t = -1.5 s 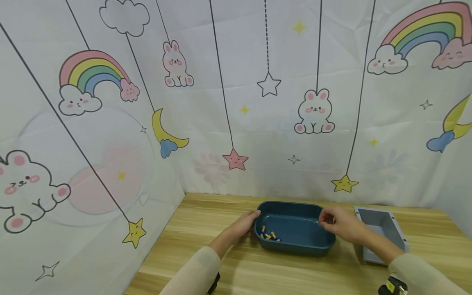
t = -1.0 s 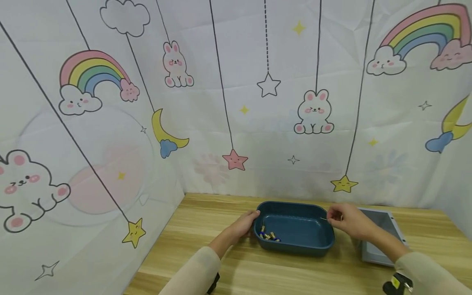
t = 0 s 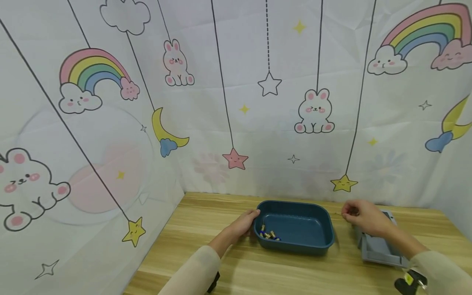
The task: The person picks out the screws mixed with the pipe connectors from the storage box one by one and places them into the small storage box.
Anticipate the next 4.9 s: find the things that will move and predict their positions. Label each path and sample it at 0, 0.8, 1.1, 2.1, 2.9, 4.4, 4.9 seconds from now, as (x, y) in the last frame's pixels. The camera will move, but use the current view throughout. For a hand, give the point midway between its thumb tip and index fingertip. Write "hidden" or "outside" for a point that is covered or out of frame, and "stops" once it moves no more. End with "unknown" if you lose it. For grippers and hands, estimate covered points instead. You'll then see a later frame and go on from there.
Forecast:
thin metal screw: (340, 214) (352, 211) (356, 211) (365, 211) hidden hidden hidden
right hand: (335, 215) (349, 212) (352, 211) (362, 211) (352, 210) (318, 205) (309, 207)

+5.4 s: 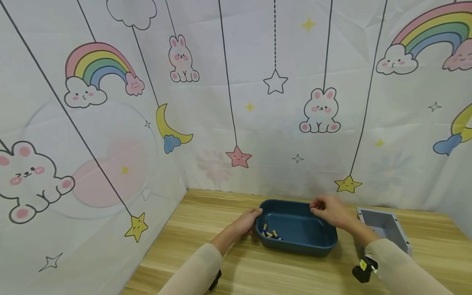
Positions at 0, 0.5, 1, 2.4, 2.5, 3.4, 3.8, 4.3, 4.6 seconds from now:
right hand: (305, 208) (297, 207) (287, 206) (266, 215) (264, 215) (262, 216) (262, 219) stops

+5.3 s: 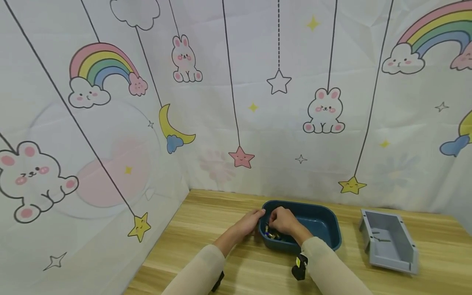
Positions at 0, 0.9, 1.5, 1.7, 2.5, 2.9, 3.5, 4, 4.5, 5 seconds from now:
thin metal screw: hidden (271, 226) (279, 222) (282, 224) (291, 226) (295, 224) (301, 222) (309, 220) (317, 217) (327, 214)
right hand: (266, 224) (268, 223) (276, 221) (279, 222) (288, 224) (292, 222) (298, 220) (306, 219) (313, 216) (322, 213)

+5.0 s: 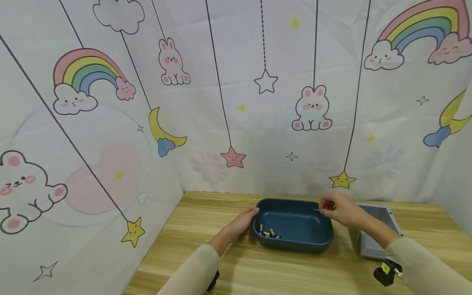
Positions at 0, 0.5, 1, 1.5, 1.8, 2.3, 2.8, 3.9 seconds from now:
thin metal screw: (318, 210) (328, 208) (340, 209) (351, 211) (357, 210) (361, 210) (364, 209) hidden
right hand: (313, 209) (324, 207) (336, 209) (346, 210) (351, 211) (356, 211) (359, 210) (359, 208)

